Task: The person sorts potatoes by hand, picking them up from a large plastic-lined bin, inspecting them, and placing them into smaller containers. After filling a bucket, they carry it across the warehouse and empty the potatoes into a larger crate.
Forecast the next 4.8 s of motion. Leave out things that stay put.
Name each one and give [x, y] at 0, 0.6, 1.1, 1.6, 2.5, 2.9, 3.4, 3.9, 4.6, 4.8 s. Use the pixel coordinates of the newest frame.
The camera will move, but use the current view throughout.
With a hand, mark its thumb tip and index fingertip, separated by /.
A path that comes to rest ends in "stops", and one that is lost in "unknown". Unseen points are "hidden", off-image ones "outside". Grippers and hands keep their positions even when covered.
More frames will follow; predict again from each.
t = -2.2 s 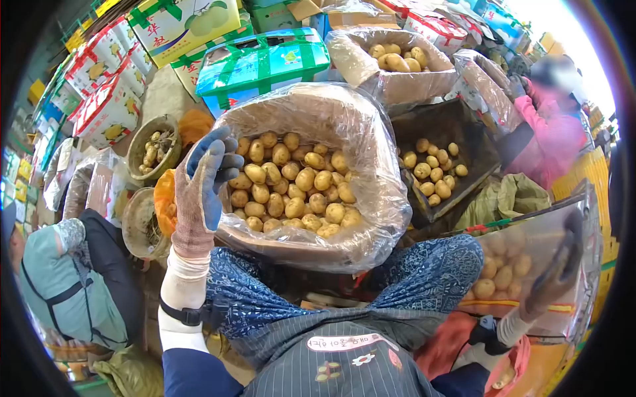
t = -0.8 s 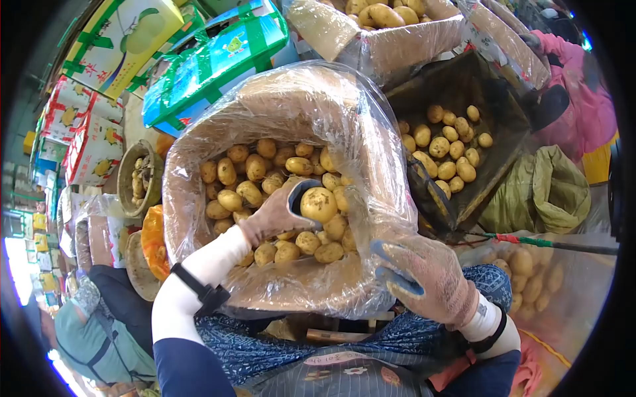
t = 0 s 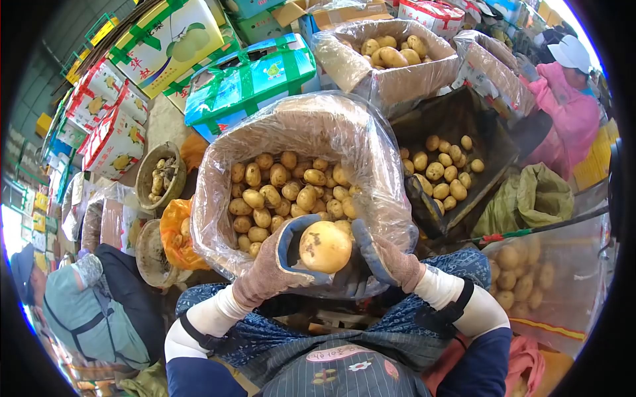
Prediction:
long yellow potato: hidden hidden hidden hidden hidden [303, 224] [232, 242] hidden hidden hidden
left hand: [329, 282]/[316, 219] [336, 281]/[314, 220] [337, 279]/[317, 214] [329, 274]/[316, 218] [252, 209]/[258, 191] [293, 234]/[298, 212] [229, 258]/[211, 219] [173, 321]/[166, 315] [279, 233]/[283, 221] [279, 239]/[287, 224]
right hand: [364, 234]/[343, 243] [358, 217]/[327, 258] [349, 250]/[337, 220] [341, 272]/[344, 216] [456, 187]/[448, 182] [384, 222]/[373, 211] [362, 231]/[350, 222] [385, 231]/[377, 215] [380, 250]/[369, 225] [379, 252]/[371, 223]

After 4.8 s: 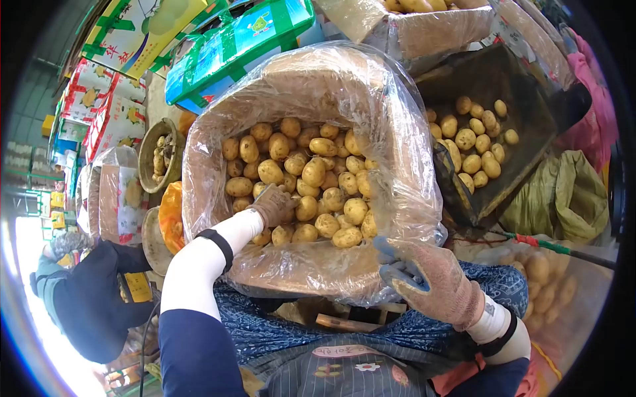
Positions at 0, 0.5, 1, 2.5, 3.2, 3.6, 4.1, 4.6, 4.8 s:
oval yellow potato: hidden [290, 218] [150, 289] hidden hidden hidden hidden hidden hidden
large oval potato: hidden hidden hidden [292, 281] [317, 290] [320, 282] [319, 284] [355, 287] [357, 285]
left hand: [284, 222]/[292, 203] [280, 240]/[285, 203] [156, 303]/[145, 281] [297, 303]/[291, 226] [326, 311]/[312, 231] [329, 316]/[314, 219] [319, 315]/[308, 231] [340, 305]/[335, 238] [353, 311]/[347, 244]
right hand: [391, 278]/[385, 239] [377, 265]/[371, 231] [359, 278]/[354, 246] [368, 273]/[360, 245] [362, 275]/[351, 259] [343, 293]/[352, 235] [364, 279]/[358, 247] [360, 302]/[361, 244] [363, 300]/[366, 245]

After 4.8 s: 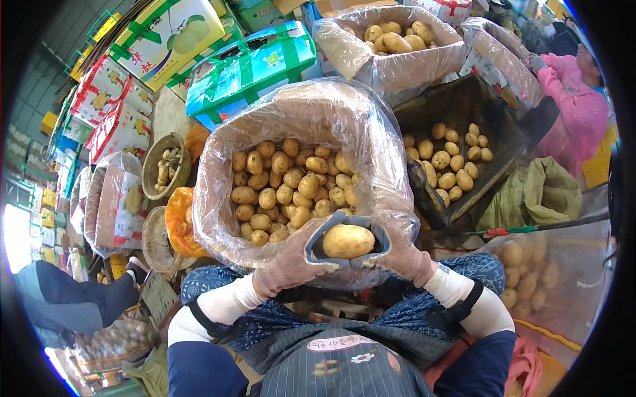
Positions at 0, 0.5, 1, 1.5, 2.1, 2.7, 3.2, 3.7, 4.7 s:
large oval potato: [348, 241] [359, 245] [154, 277] [220, 339] hidden hidden hidden hidden hidden
dirty yellow bucket: [205, 338] [205, 338] [205, 338] [205, 336] [190, 306] [198, 250] stops
left hand: [346, 270]/[339, 216] [355, 270]/[349, 225] [151, 276]/[147, 271] [238, 316]/[234, 313] [239, 308]/[234, 301] [171, 269]/[162, 258] [248, 173]/[250, 153] [239, 174]/[244, 151] [180, 279]/[178, 254]
right hand: [353, 265]/[353, 222] [362, 268]/[363, 223] [371, 231]/[365, 207] [358, 224]/[356, 206] [355, 227]/[349, 208] [390, 215]/[395, 195] [406, 210]/[410, 188] [386, 223]/[386, 191] [371, 240]/[366, 209]

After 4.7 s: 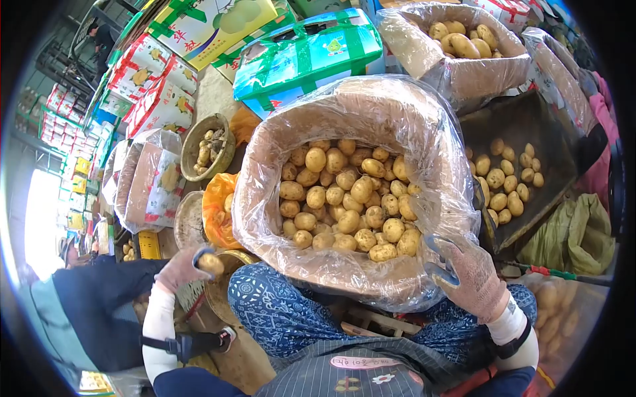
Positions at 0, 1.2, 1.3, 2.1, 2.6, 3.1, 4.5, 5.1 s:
large round potato: hidden hidden hidden hidden hidden [372, 206] [434, 289] [422, 304]
left hand: [212, 275]/[213, 249] [333, 184]/[325, 133] [332, 197]/[325, 139] [263, 204]/[259, 177] [342, 163]/[325, 151] [372, 237]/[375, 175] [414, 318]/[437, 253] [400, 339]/[440, 270]
right hand: [431, 273]/[434, 240] [430, 271]/[434, 240] [424, 273]/[429, 242] [427, 281]/[431, 252] [438, 284]/[439, 255] [429, 282]/[432, 255] [451, 306]/[469, 273] [468, 291]/[477, 275]

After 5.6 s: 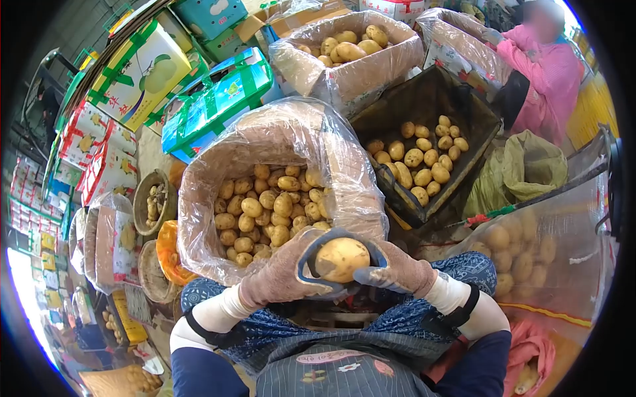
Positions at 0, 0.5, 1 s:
large round potato: [342, 259] [332, 274] [341, 256]
left hand: [338, 295]/[341, 234] [311, 252]/[319, 244] [332, 282]/[329, 234]
right hand: [356, 279]/[340, 237] [338, 286]/[326, 258] [344, 266]/[352, 219]

